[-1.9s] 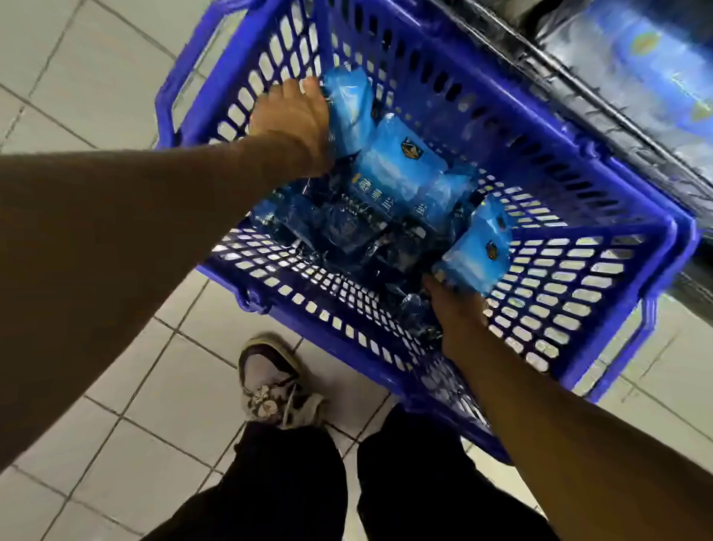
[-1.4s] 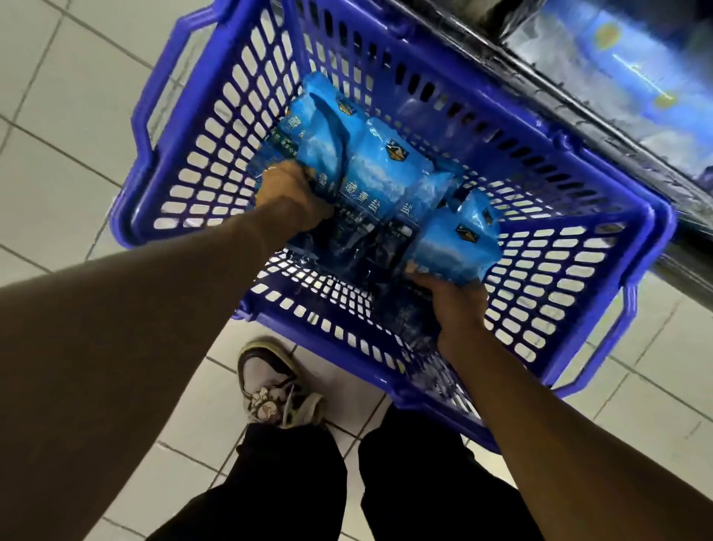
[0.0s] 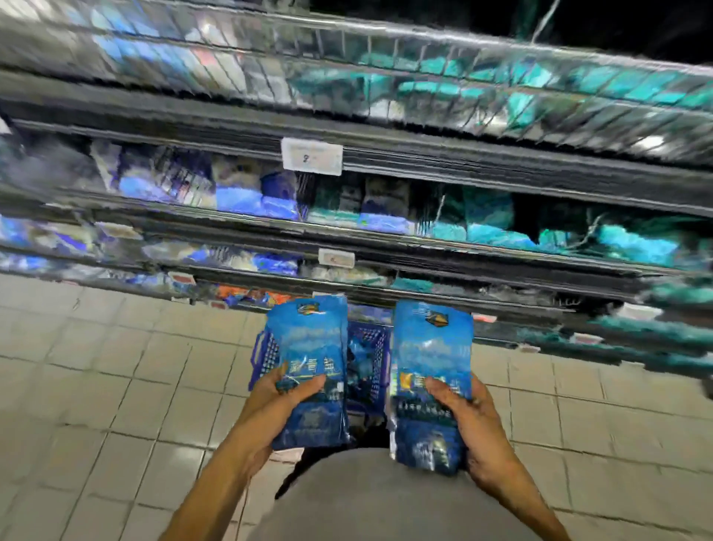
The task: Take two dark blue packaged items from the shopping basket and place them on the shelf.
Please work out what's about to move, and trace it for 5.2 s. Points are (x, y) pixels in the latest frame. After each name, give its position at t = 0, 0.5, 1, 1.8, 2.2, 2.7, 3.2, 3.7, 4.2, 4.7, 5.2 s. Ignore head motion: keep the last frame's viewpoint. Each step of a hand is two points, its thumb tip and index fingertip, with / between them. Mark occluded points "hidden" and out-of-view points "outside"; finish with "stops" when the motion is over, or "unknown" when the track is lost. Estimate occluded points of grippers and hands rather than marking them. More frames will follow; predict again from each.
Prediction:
blue salt pouch: (311, 370) (471, 397) outside outside outside hidden outside hidden hidden hidden hidden
blue salt pouch: (430, 385) (616, 539) outside outside outside hidden hidden hidden hidden hidden hidden
left hand: (329, 383)/(316, 368) (461, 387)/(455, 381) outside/(712, 535) outside outside unknown
right hand: (424, 388)/(424, 367) (588, 516)/(590, 507) outside outside outside unknown

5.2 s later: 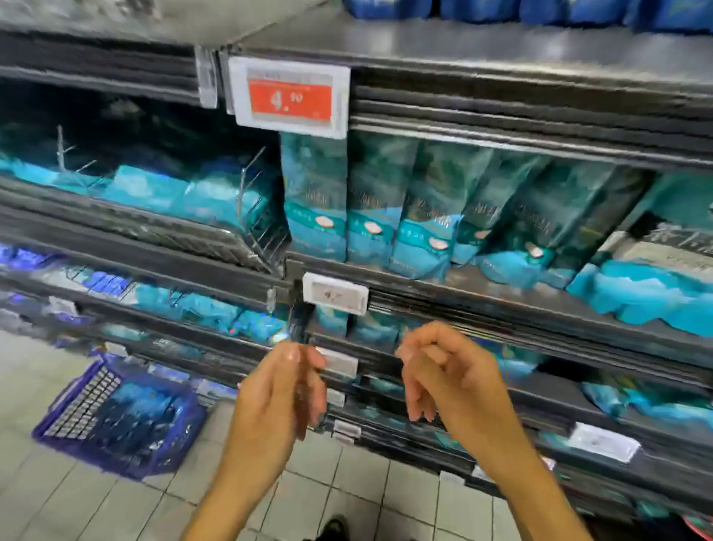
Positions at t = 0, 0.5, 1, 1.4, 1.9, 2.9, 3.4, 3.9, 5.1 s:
blue salt pouch: hidden hidden hidden hidden hidden hidden (71, 402) (141, 416) outside
blue salt pouch: hidden hidden hidden hidden hidden hidden hidden (153, 422) (44, 424)
left hand: (293, 348)/(327, 368) (232, 497)/(253, 502) outside outside outside outside (49, 428)/(44, 435) (129, 430)/(117, 425) outside/(9, 419)
right hand: (404, 357)/(405, 367) (352, 507)/(367, 533) outside outside outside outside (89, 438)/(79, 444) (141, 427)/(161, 428) (31, 427)/(55, 420)

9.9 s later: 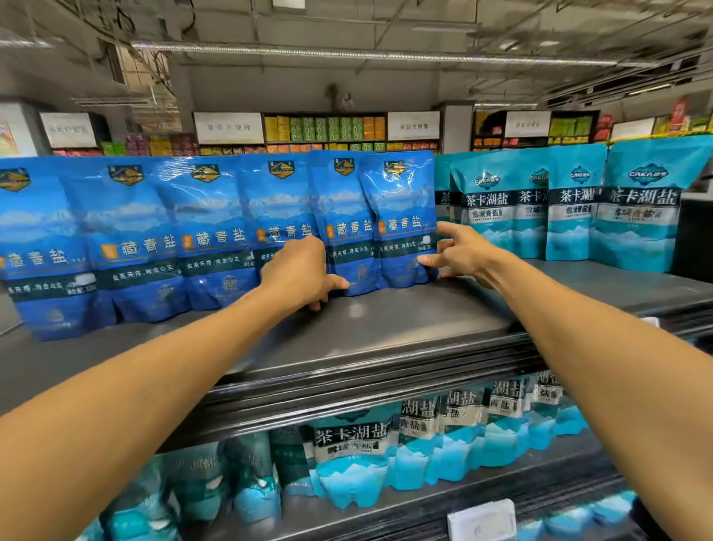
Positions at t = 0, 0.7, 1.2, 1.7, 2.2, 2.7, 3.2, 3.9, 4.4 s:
blue salt pouch: (346, 223) (346, 223) (347, 255) (347, 255) hidden hidden hidden hidden hidden
left hand: (350, 281)/(320, 288) (330, 284)/(304, 290) (278, 283)/(275, 304) outside unknown
right hand: (421, 262)/(415, 239) (414, 259)/(427, 260) (390, 285)/(389, 281) outside outside unknown

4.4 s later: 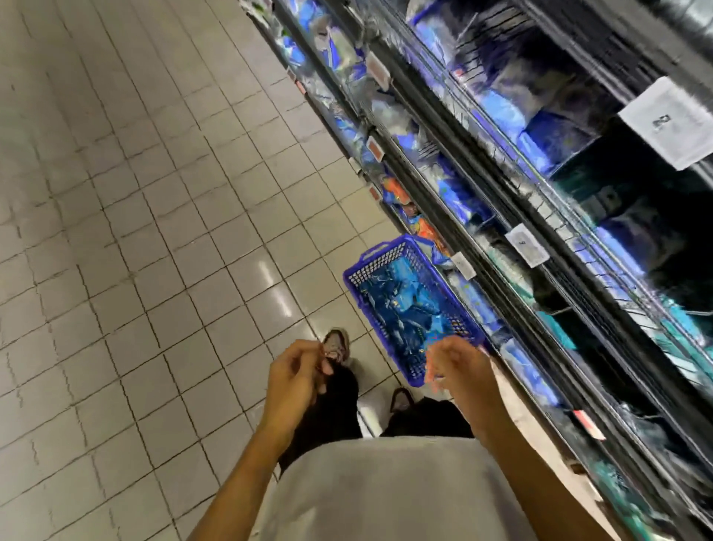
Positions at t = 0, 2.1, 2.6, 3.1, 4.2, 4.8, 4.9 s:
blue salt pouch: hidden hidden hidden (394, 280) (394, 291) (529, 462) (562, 540)
blue salt pouch: hidden (432, 321) (421, 324) (415, 333) (456, 375) outside outside
right hand: (430, 347)/(429, 362) (430, 319)/(428, 325) (419, 325)/(428, 325) (410, 329)/(413, 332) (444, 379)/(456, 370) outside outside

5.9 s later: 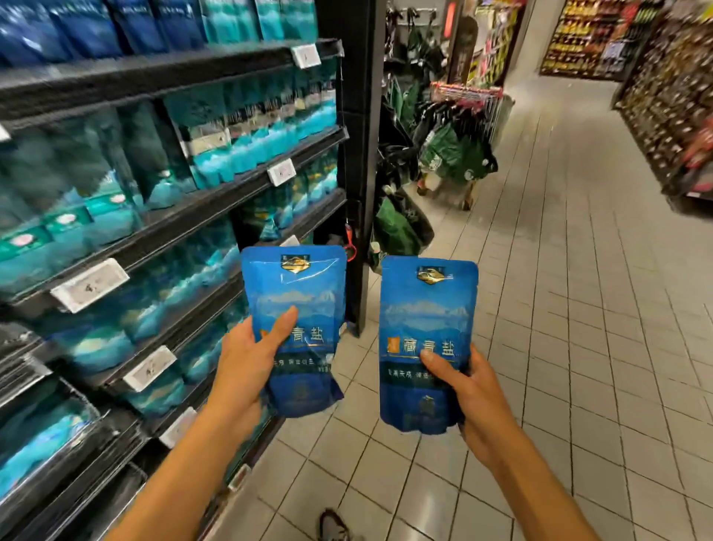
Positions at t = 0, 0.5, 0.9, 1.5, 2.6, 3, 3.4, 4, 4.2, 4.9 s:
blue salt pouch: (296, 329) (238, 109) outside outside outside outside outside hidden hidden hidden
blue salt pouch: (426, 344) (348, 113) outside outside outside outside outside hidden hidden hidden
left hand: (294, 312)/(298, 305) (235, 81)/(238, 83) outside outside outside outside (52, 313)/(63, 304) (223, 470)/(224, 454) (266, 494)/(261, 474) outside
right hand: (422, 357)/(424, 336) (350, 127)/(351, 117) (260, 20)/(251, 9) outside outside/(4, 34) (27, 34)/(39, 44) (126, 248)/(139, 245) (251, 359)/(266, 351) (263, 385)/(279, 375) outside

